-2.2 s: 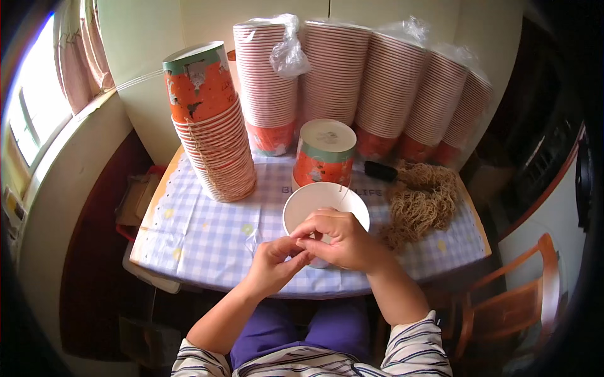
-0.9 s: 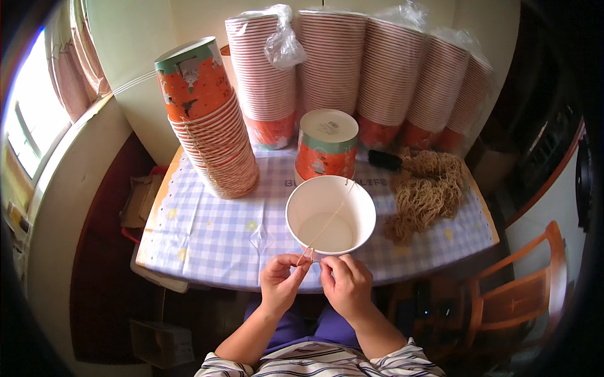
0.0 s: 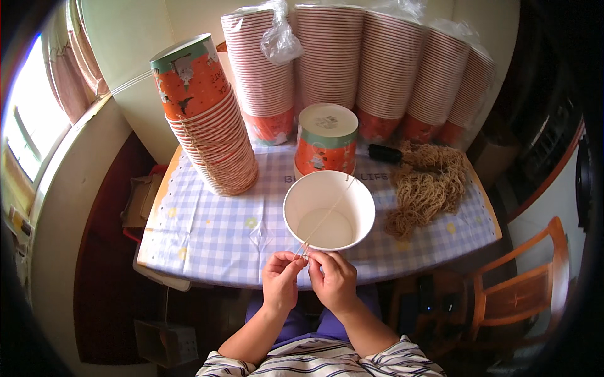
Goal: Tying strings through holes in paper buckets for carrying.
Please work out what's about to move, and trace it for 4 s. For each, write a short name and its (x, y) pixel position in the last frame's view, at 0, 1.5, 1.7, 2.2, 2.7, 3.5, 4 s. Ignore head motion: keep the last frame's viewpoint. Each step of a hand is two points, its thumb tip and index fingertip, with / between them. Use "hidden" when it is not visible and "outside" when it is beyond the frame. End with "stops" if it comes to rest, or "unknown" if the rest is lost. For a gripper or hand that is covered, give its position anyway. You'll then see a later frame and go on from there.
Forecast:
orange paper bucket: (329, 211) (320, 206) stops

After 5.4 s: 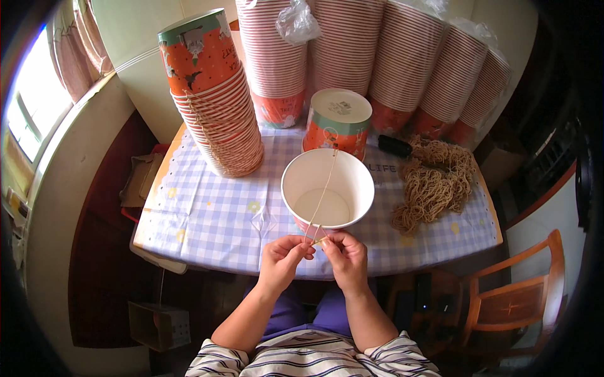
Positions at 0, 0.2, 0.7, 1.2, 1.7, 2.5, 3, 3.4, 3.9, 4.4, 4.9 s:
twine string handle: (319, 203) (318, 203) (318, 203) (319, 203) (319, 203) (317, 205) (316, 206) (305, 209) (289, 208) (294, 212) (294, 212)
left hand: (305, 244)/(311, 241) (305, 243)/(311, 241) (308, 243)/(312, 243) (307, 244)/(309, 244) (308, 245)/(310, 246) (307, 250)/(309, 250) (303, 252)/(303, 254) (291, 248)/(293, 250) (309, 252)/(313, 241) (310, 251)/(312, 243) (309, 252)/(312, 248)
right hand: (324, 240)/(323, 242) (323, 239)/(323, 242) (324, 239)/(323, 242) (317, 245)/(314, 241) (319, 241)/(315, 240) (321, 240)/(317, 238) (311, 250)/(311, 248) (322, 236)/(320, 234) (321, 236)/(317, 234) (322, 241)/(319, 236) (317, 240)/(317, 236)

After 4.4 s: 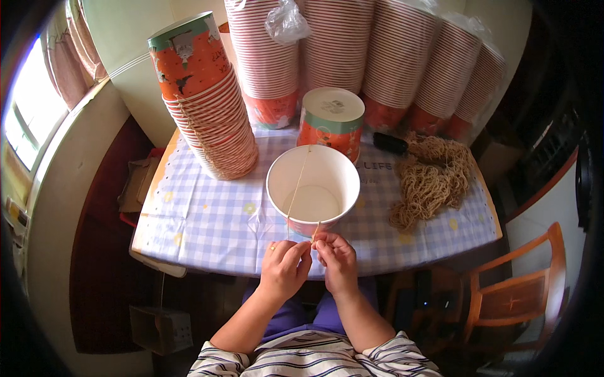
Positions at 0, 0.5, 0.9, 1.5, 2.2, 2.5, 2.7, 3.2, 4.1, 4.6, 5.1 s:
twine string handle: (289, 213) (289, 213) (290, 213) (292, 213) (290, 211) (284, 210) (288, 192) (290, 182) (292, 184) (300, 210) (308, 233)
left hand: (307, 252)/(308, 244) (306, 253)/(308, 249) (305, 255)/(308, 251) (308, 255)/(310, 251) (306, 254)/(309, 247) (292, 249)/(295, 236) (297, 230)/(302, 215) (308, 223)/(312, 216) (316, 221)/(327, 206) (285, 195)/(271, 185) (302, 182)/(291, 179)
right hand: (319, 241)/(316, 237) (313, 240)/(313, 236) (317, 230)/(315, 228) (321, 222)/(318, 226) (323, 219)/(323, 223) (331, 224)/(331, 225) (318, 228)/(321, 224) (320, 221)/(323, 221) (317, 226)/(321, 222) (349, 213)/(350, 211) (349, 171)/(347, 170)

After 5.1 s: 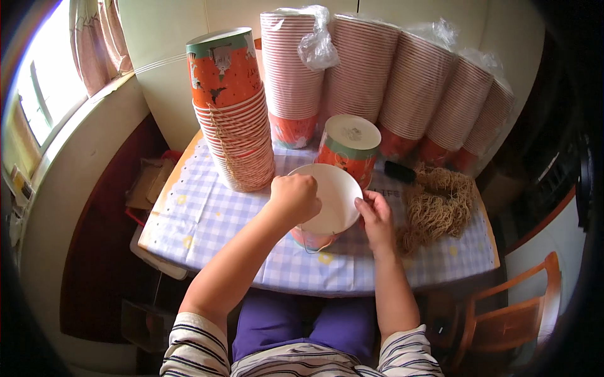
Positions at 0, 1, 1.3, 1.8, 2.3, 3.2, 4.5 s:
orange paper bucket: (324, 203) (300, 209) (293, 210) (294, 206) (305, 203) (309, 223) (307, 223)
twine string handle: (316, 249) hidden hidden (291, 257) (312, 252) (322, 259) (324, 262)
left hand: (315, 201)/(305, 197) (277, 215)/(263, 198) (257, 203)/(255, 188) (254, 198)/(260, 179) (266, 187)/(272, 174) (276, 241)/(282, 232) (277, 250)/(286, 241)
right hand: (359, 195)/(357, 193) (352, 215)/(349, 216) (354, 210)/(350, 212) (353, 222)/(344, 214) (350, 230)/(344, 228) (358, 238)/(349, 239) (353, 238)/(346, 240)

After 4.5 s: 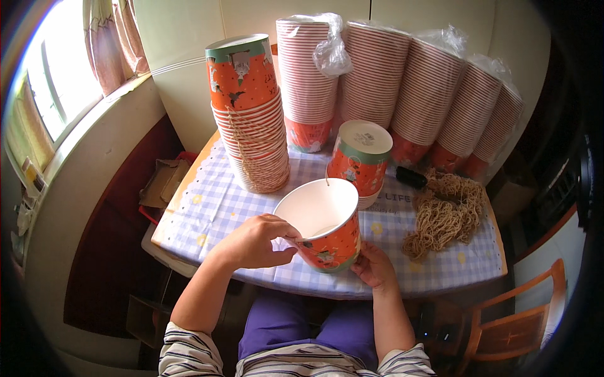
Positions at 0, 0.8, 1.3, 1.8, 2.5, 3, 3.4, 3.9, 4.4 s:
left hand: (290, 249)/(299, 241) (297, 253)/(297, 247) (299, 258)/(302, 252) (296, 262)/(297, 255) (308, 277)/(312, 270) (309, 275)/(315, 268) stops
right hand: (365, 241)/(357, 243) (363, 241)/(354, 240) (364, 241)/(354, 241) (359, 242)/(350, 242) (322, 278)/(330, 273) (321, 281)/(327, 278) stops

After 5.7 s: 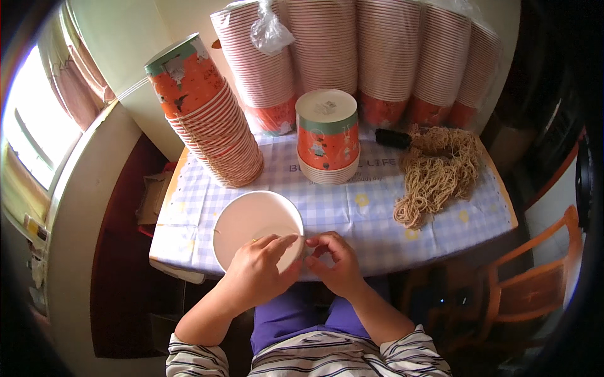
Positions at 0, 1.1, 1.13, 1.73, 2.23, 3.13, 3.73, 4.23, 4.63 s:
orange paper bucket: (258, 231) (256, 215) (256, 215) (256, 214) (258, 211) (259, 209) (268, 191) (196, 51) (165, 37)
twine string handle: hidden hidden hidden hidden hidden (290, 229) (283, 212) (159, 28) (177, 56)
left hand: (296, 263)/(294, 240) (288, 244)/(282, 244) (289, 244)/(282, 244) (286, 246)/(282, 244) (286, 244)/(282, 242) (266, 229)/(263, 230) (256, 210)/(251, 211) (242, 217)/(236, 208) (262, 221)/(261, 216)
right hand: (303, 260)/(309, 242) (289, 247)/(290, 242) (289, 247)/(291, 242) (290, 247)/(292, 242) (288, 249)/(292, 242) (289, 250)/(312, 226) (303, 237)/(305, 232) (301, 41)/(279, 24) outside

